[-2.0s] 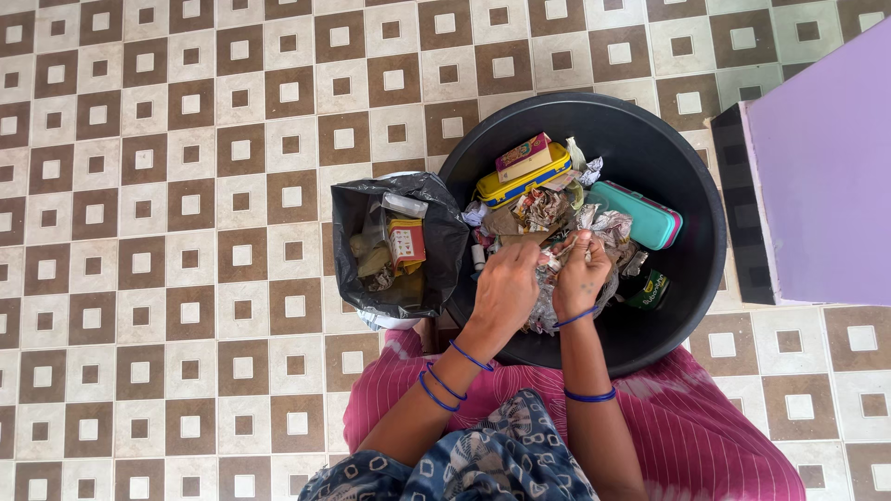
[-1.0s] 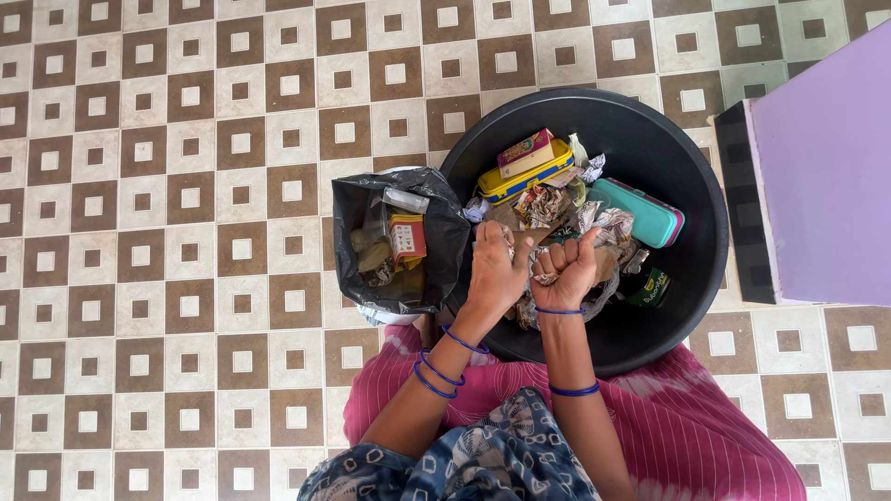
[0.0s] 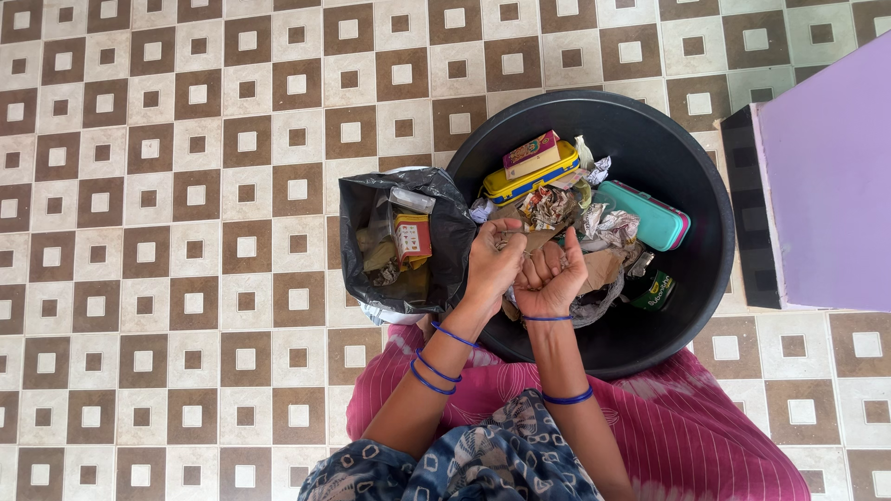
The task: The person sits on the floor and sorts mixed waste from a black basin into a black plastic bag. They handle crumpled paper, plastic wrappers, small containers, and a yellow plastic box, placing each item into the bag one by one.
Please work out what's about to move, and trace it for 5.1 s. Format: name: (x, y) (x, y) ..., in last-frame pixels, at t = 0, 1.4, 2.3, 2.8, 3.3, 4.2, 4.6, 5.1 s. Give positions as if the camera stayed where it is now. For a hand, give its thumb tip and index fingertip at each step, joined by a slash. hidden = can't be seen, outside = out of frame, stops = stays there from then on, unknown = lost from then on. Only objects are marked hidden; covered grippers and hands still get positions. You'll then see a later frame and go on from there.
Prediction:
crumpled newspaper scrap: (504, 241) (516, 276) (496, 243) (395, 267) stops
brown paper piece: (601, 269) (601, 269) (601, 269) (601, 269) (601, 269) (593, 255) (590, 256) (598, 247)
left hand: (521, 240)/(516, 227) (462, 213)/(488, 206) (460, 197)/(470, 189) (310, 199)/(313, 187) (324, 194)/(334, 181) (477, 204)/(470, 193) (498, 241)/(492, 226) (500, 247)/(492, 231)
right hand: (577, 230)/(561, 272) (485, 276)/(504, 231) (498, 232)/(489, 245) (440, 222)/(440, 239) (421, 233)/(425, 254) (574, 259)/(576, 252) (606, 257)/(583, 255) (591, 260)/(604, 255)

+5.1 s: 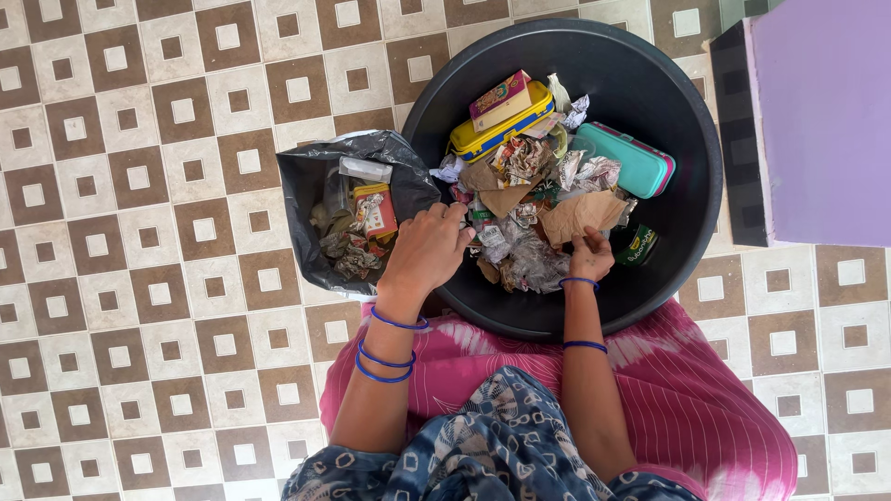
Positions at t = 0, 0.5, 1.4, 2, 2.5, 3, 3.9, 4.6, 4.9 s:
brown paper piece: (581, 216) (564, 223) (503, 230) (543, 232) (539, 247) (534, 238) (518, 232) (458, 227) (388, 217)
left hand: (471, 231)/(461, 213) (479, 237)/(469, 215) (491, 222)/(488, 211) (503, 234)/(498, 220) (528, 269)/(536, 230) (531, 261)/(554, 221) (513, 244)/(523, 201) (458, 210)/(462, 194) (365, 188)/(368, 175)
right hand: (574, 225)/(588, 218) (586, 224)/(593, 227) (528, 223)/(515, 209) (588, 196)/(557, 222) (556, 195)/(537, 182) (576, 194)/(532, 162) (528, 220)/(528, 213) (452, 239)/(467, 208) (389, 231)/(392, 205)

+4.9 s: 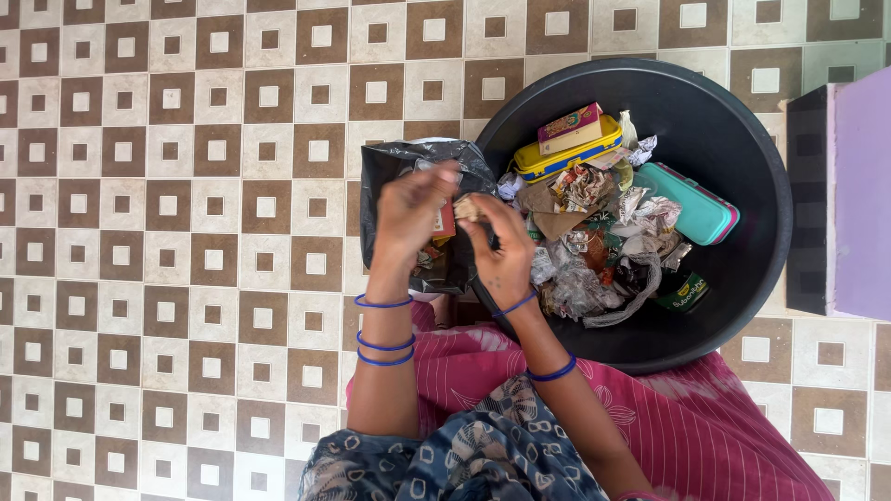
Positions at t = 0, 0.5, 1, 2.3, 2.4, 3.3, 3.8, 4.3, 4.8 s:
brown paper piece: (468, 209) (413, 211) hidden hidden hidden hidden hidden hidden hidden
white plastic mesh bag: (638, 295) (638, 295) (638, 295) (584, 270) (577, 271) (532, 235) (521, 214) (487, 205) (499, 209)
silver pill blister pack: hidden hidden hidden (615, 224) (566, 216) hidden hidden (506, 233) (514, 244)
left hand: (450, 177)/(452, 167) (401, 146)/(388, 132) (471, 168)/(461, 156) (575, 298)/(584, 225) (578, 304)/(584, 221) (517, 220)/(537, 202) (534, 227)/(529, 214) (483, 199)/(481, 190) (483, 213)/(498, 206)
right hand: (463, 223)/(473, 198) (417, 233)/(412, 218) (574, 244)/(577, 241) (597, 269)/(590, 262) (592, 267)/(585, 262) (535, 234)/(533, 232) (566, 215)/(533, 221) (490, 242)/(494, 221) (523, 228)/(525, 221)

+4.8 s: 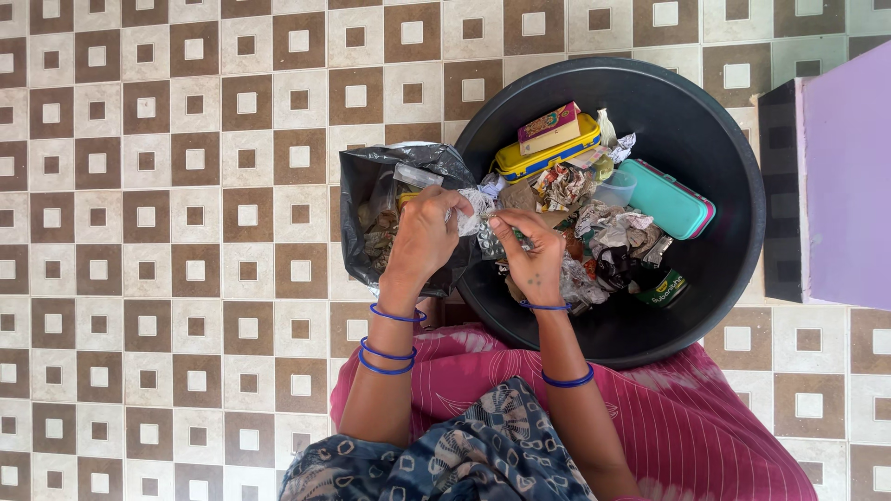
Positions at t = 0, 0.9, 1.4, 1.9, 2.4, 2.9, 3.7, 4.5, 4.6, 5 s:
white plastic mesh bag: (472, 209) (493, 238) (500, 240) (505, 241) (507, 230) (418, 211) (403, 221) (403, 204) hidden hidden
silver pill blister pack: (491, 242) hidden hidden hidden hidden (481, 225) stops
left hand: (455, 213)/(469, 205) (490, 221)/(494, 215) (497, 228)/(498, 219) (490, 234)/(504, 228) (501, 234)/(512, 224) (406, 213)/(415, 198) (387, 224)/(383, 200) (393, 210)/(387, 193) (392, 213)/(387, 195) (335, 170)/(335, 165)
right hand: (496, 226)/(498, 219) (531, 212)/(528, 221) (521, 216)/(528, 215) (522, 217)/(528, 216) (527, 212)/(529, 213) (539, 200)/(535, 205) (401, 210)/(400, 219) (381, 232)/(382, 213) (375, 228)/(373, 203) (373, 226)/(383, 218)

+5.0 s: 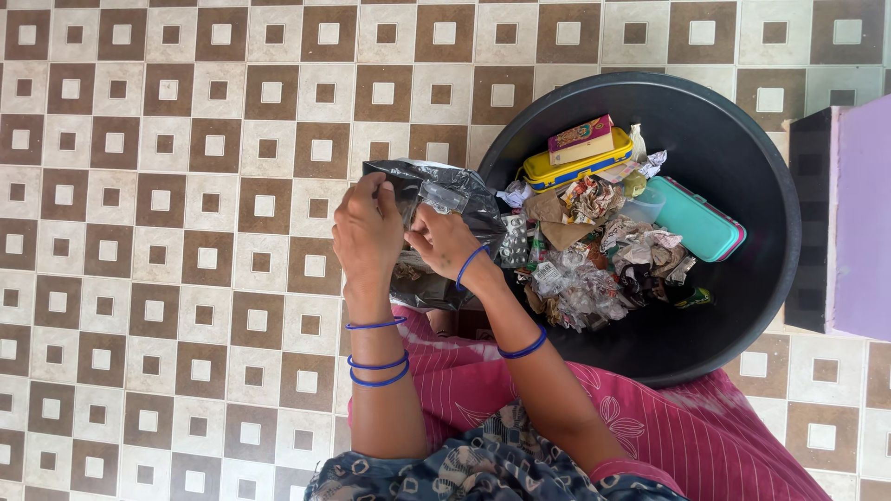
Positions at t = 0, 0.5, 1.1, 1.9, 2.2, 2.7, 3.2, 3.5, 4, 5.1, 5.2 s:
clear plastic wrapper with barcode label: (575, 287) (575, 287) (576, 275) (571, 279) (565, 278) (574, 247) (580, 258) (587, 256) (593, 240) stops
left hand: (384, 184)/(382, 178) (389, 182)/(384, 175) (478, 211)/(470, 194) (546, 259)/(542, 242) (547, 259)/(541, 242) (545, 253)/(536, 223) (557, 225)/(536, 228) (555, 221)/(536, 235) (554, 208)/(544, 224) (560, 233)/(545, 220) (559, 233)/(551, 220)
right hand: (411, 239)/(421, 231) (408, 225)/(402, 212) (557, 279)/(558, 270) (578, 284)/(584, 272) (572, 302)/(574, 285) (590, 258)/(596, 264) (592, 258)/(598, 242) (616, 258)/(619, 248) (620, 239)/(652, 236) (585, 261)/(616, 205) (586, 262)/(616, 205)

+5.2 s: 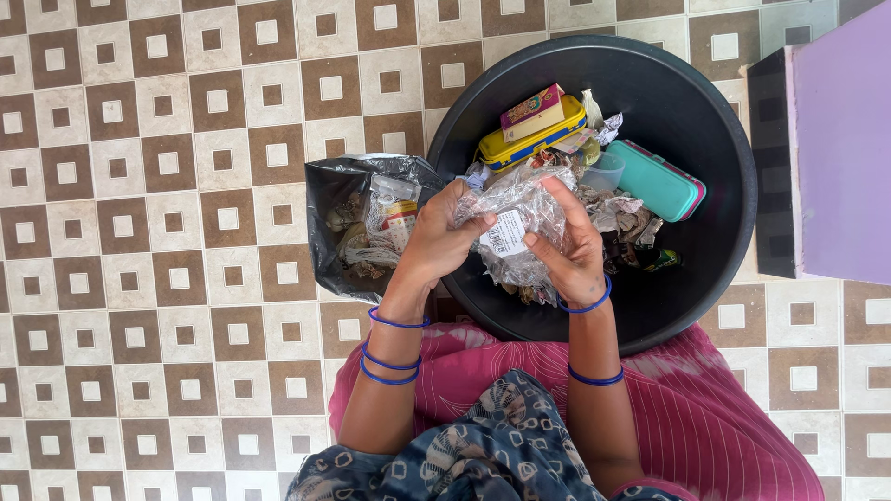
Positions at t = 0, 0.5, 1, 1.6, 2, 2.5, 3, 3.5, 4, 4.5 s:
clear plastic wrapper with barcode label: (517, 218) (517, 221) (517, 214) (507, 207) (503, 211) (531, 205) (545, 233) (527, 221) (575, 231) (532, 221)
left hand: (494, 216)/(486, 203) (497, 217)/(496, 196) (491, 212)/(483, 204) (499, 218)/(492, 210) (492, 216)/(486, 208) (496, 222)/(504, 207) (520, 237)/(512, 208) (532, 253)/(526, 243) (548, 285)/(560, 253) (527, 244)/(520, 210)
right hand: (524, 241)/(545, 181) (523, 238)/(544, 189) (527, 229)/(520, 222) (504, 235)/(513, 215) (512, 230)/(510, 219) (570, 210)/(547, 189) (553, 208)/(555, 203) (550, 210)/(528, 201) (593, 211)/(575, 235) (538, 208)/(534, 194)

